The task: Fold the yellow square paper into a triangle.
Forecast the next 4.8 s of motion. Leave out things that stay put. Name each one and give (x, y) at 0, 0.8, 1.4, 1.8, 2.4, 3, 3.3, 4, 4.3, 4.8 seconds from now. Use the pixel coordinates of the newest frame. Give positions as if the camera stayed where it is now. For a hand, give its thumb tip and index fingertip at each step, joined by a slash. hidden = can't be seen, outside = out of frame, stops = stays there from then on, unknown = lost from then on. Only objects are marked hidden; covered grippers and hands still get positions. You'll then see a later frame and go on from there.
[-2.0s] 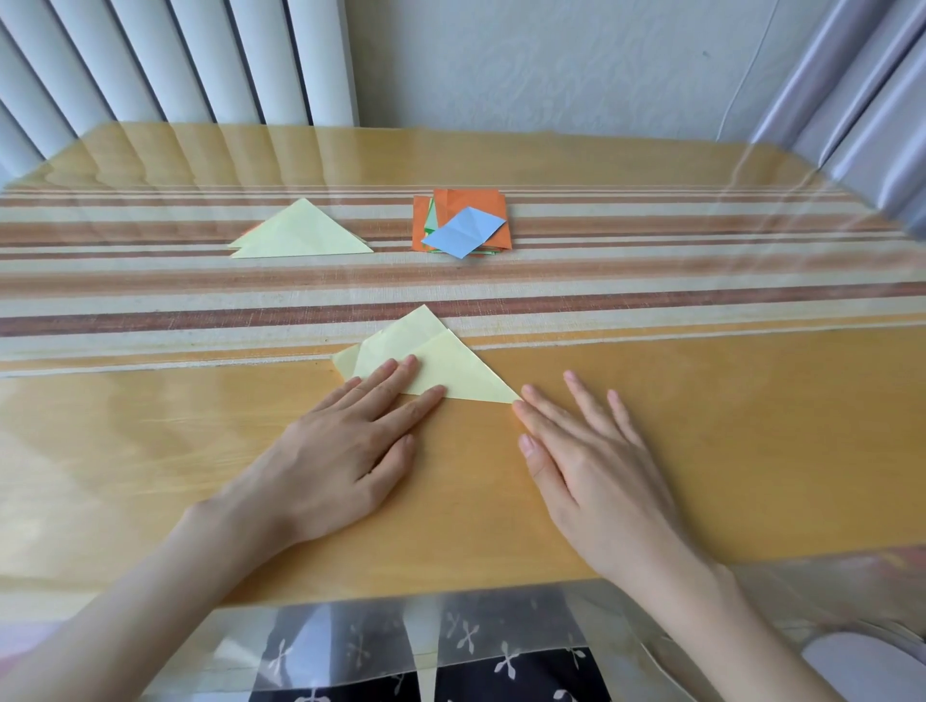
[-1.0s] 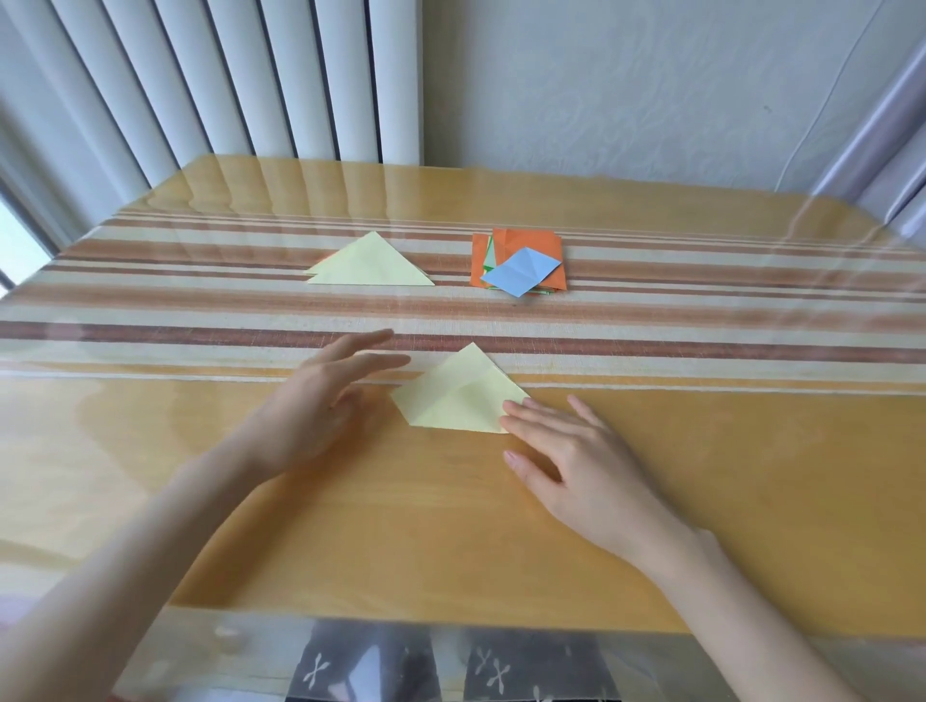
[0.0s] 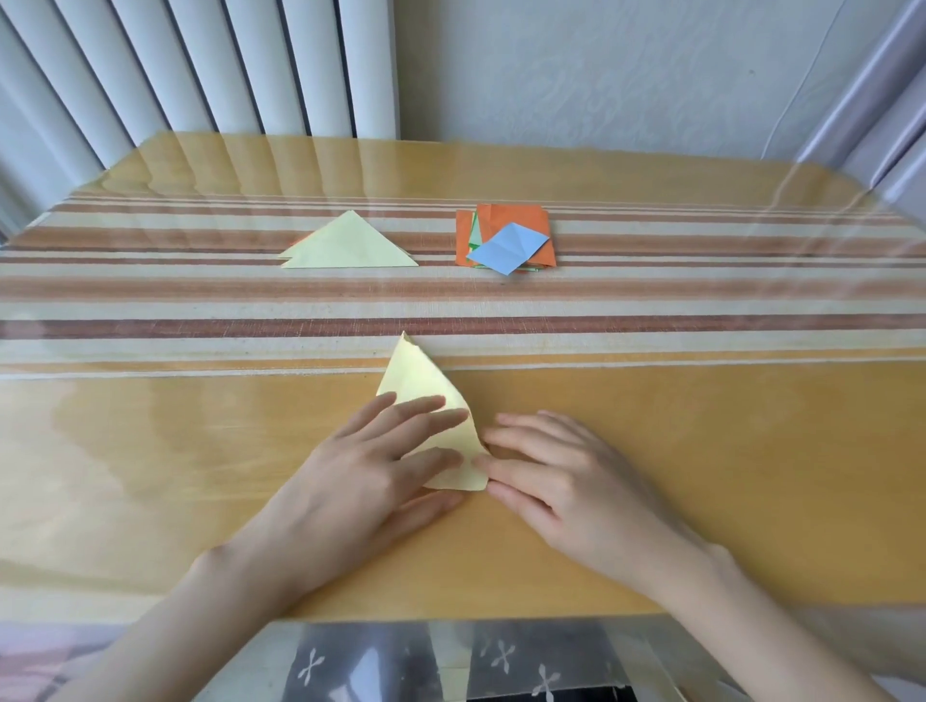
yellow origami paper: (431, 405) (420, 412) (417, 410) (419, 413) (417, 414) (419, 415) (416, 420) (414, 406) (419, 403) (413, 398)
left hand: (457, 488)/(450, 466) (431, 492)/(435, 447) (414, 509)/(438, 454) unknown
right hand: (493, 478)/(477, 466) (479, 463)/(474, 466) (462, 450)/(481, 451) (473, 463)/(476, 452) (482, 446)/(479, 448) (484, 444)/(477, 447) (487, 447)/(481, 448) (474, 430)/(487, 444) (481, 426)/(492, 423) (514, 455)/(450, 430)

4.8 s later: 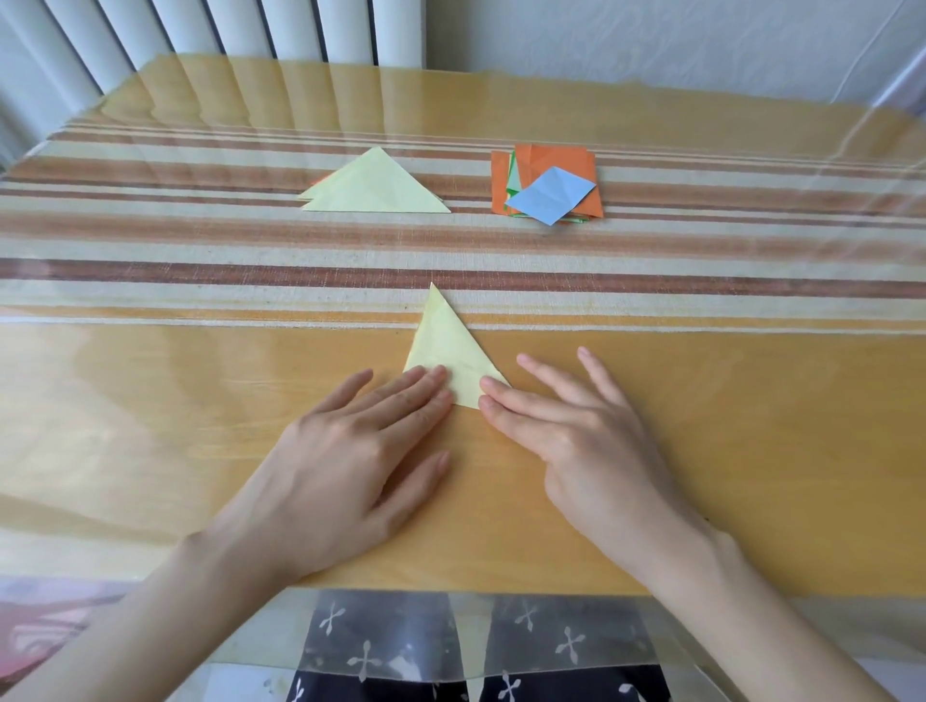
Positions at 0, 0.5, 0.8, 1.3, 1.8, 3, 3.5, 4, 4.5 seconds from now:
yellow origami paper: (451, 358) (455, 368) (450, 375) (444, 395) (465, 374) (474, 356) (475, 355) (445, 379) (444, 374)
left hand: (445, 448)/(450, 395) (413, 387)/(397, 355) (422, 407)/(422, 375) (397, 451)/(405, 442) (420, 458)/(396, 437) (441, 380)/(428, 354) (390, 435)/(429, 405) (393, 423)/(421, 408) (419, 445)/(442, 380)
right hand: (562, 424)/(488, 394) (544, 396)/(525, 367) (501, 420)/(499, 400) (466, 417)/(478, 370) (518, 370)/(532, 280) (507, 399)/(528, 412) (564, 432)/(491, 409) (514, 432)/(491, 349) (520, 449)/(482, 409)

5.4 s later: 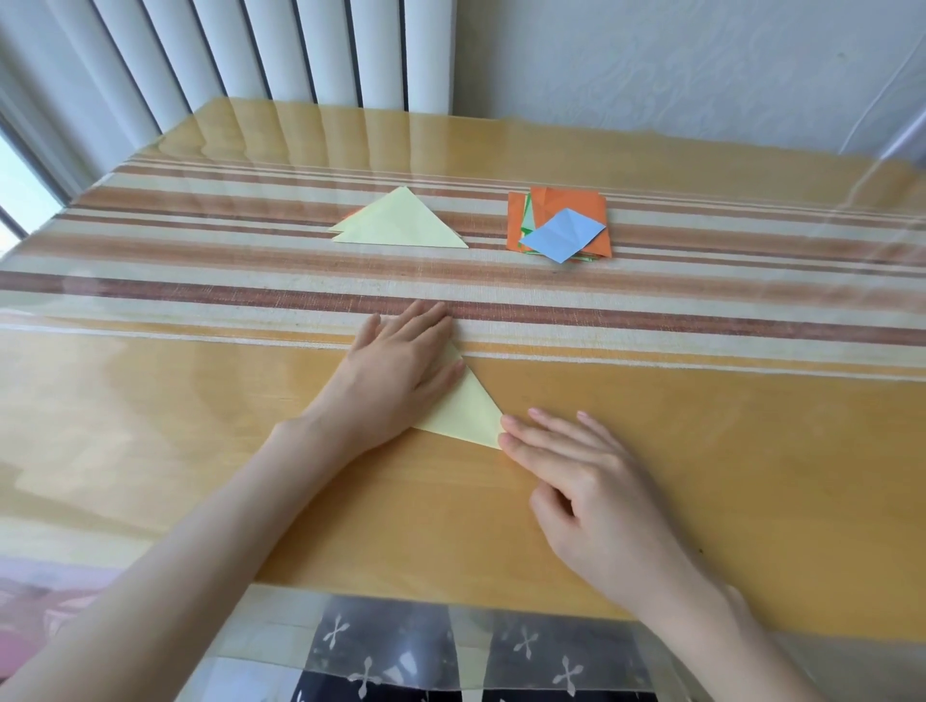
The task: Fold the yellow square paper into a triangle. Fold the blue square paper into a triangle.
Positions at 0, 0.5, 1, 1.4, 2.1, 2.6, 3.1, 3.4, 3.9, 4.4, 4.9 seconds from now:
yellow origami paper: (463, 405) (463, 396) (457, 367) (429, 245) (398, 232) (406, 233) stops
blue origami paper: (563, 234) (563, 234) (563, 234) (563, 234) (563, 234) (563, 234) (554, 235) (559, 243) (541, 362) (523, 376) (496, 390)
left hand: (462, 358)/(453, 312) (454, 349)/(412, 352) (376, 330)/(361, 342) (383, 224)/(386, 229) (363, 274)/(375, 267) (372, 262)/(379, 230) (411, 281)/(415, 277) (444, 323)/(455, 312) (495, 399)/(499, 385) (463, 386)/(476, 386) (463, 407)/(469, 406)
right hand: (540, 472)/(493, 438) (500, 388)/(501, 388) (503, 343)/(492, 345) (462, 228)/(446, 208) (424, 255)/(414, 224) (435, 261)/(446, 228) (542, 272)/(562, 222) (579, 292)/(574, 263) (521, 400)/(533, 414) (556, 387)/(544, 370) (536, 412)/(526, 409)

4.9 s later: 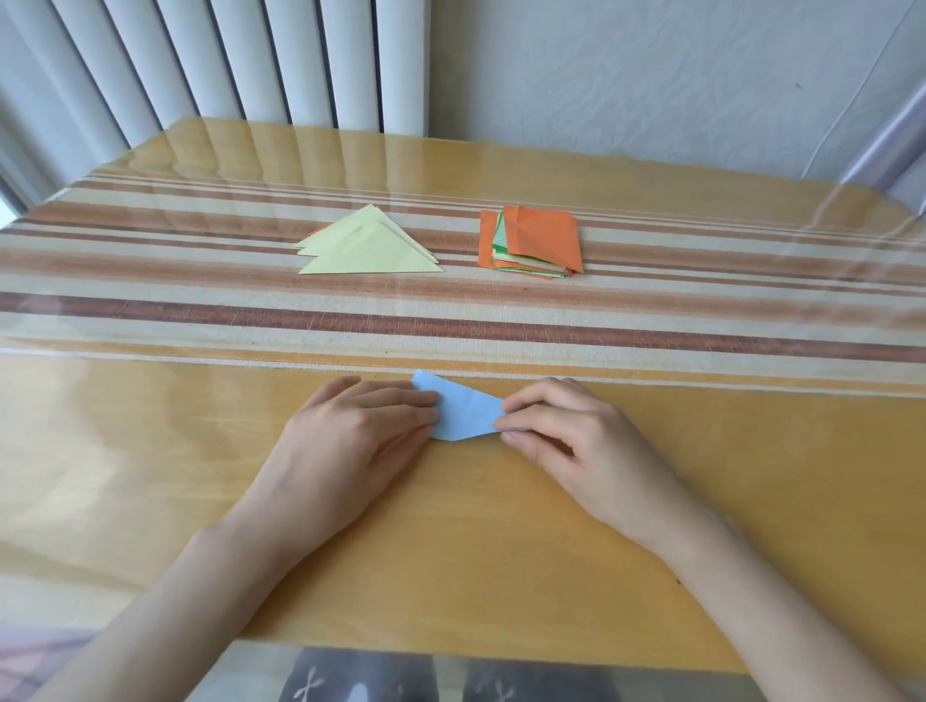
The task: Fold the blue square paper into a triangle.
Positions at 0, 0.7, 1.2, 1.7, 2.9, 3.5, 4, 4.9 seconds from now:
blue origami paper: (462, 410) (460, 406) (463, 408) (462, 408) (482, 437) (497, 471) (495, 471) (519, 410)
left hand: (424, 428)/(433, 427) (443, 465)/(462, 435) (437, 468)/(462, 440) (439, 467)/(461, 444) (466, 450)/(482, 417) (448, 502)/(467, 482) (468, 511)/(481, 450) (485, 405)/(478, 388)
right hand: (503, 432)/(494, 430) (480, 404)/(502, 397) (536, 382)/(508, 365) (579, 412)/(523, 395) (493, 446)/(502, 337) (554, 436)/(464, 430) (518, 468)/(490, 409) (551, 343)/(538, 422)

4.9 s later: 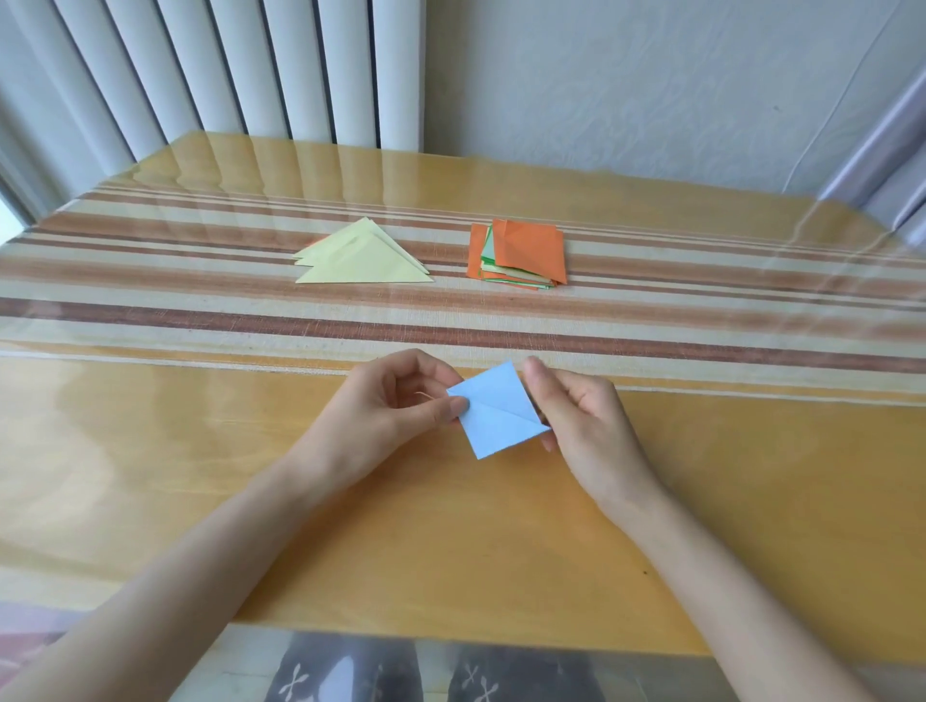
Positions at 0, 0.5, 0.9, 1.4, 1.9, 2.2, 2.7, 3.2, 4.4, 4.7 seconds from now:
blue origami paper: (498, 411) (476, 409) (486, 441) (471, 428) (465, 386) (460, 390) (469, 387) (367, 288) (364, 276) (365, 275)
left hand: (466, 406)/(460, 391) (456, 399)/(457, 390) (466, 418)/(451, 397) (447, 410)/(432, 394) (411, 350)/(427, 368) (439, 393)/(430, 366) (434, 392)/(420, 378) (338, 293)/(322, 290) (351, 309)/(351, 293) (364, 294)/(369, 287)
right hand: (527, 348)/(516, 423) (510, 406)/(484, 399) (483, 412)/(485, 405) (503, 405)/(499, 433) (499, 403)/(492, 369) (493, 399)/(490, 373) (493, 400)/(493, 414) (394, 288)/(393, 302) (403, 303)/(380, 269) (385, 305)/(362, 258)

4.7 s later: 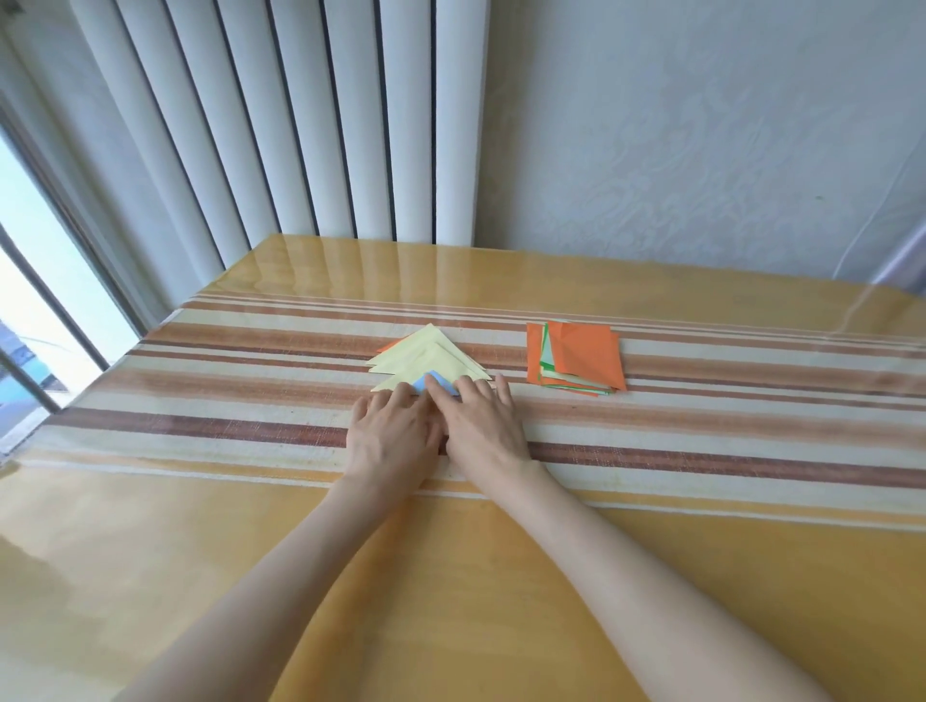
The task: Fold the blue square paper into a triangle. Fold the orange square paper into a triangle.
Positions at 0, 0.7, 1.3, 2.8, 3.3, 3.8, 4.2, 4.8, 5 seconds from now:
orange origami paper: (586, 353) (586, 353) (585, 349) (559, 499) (555, 496) (552, 493) (548, 493) (561, 503) (563, 502)
left hand: (435, 407)/(436, 394) (434, 417)/(424, 388) (522, 452)/(521, 434) (493, 524)/(523, 482) (532, 544)/(531, 495) (534, 568)/(529, 504) (524, 563)/(520, 499) (526, 564)/(521, 503) (560, 581)/(542, 518)
right hand: (452, 415)/(430, 369) (504, 421)/(473, 378) (614, 391)/(603, 371) (592, 511)/(605, 524) (588, 533)/(566, 491) (575, 549)/(556, 512) (546, 551)/(534, 507) (631, 575)/(606, 548) (632, 572)/(607, 549)

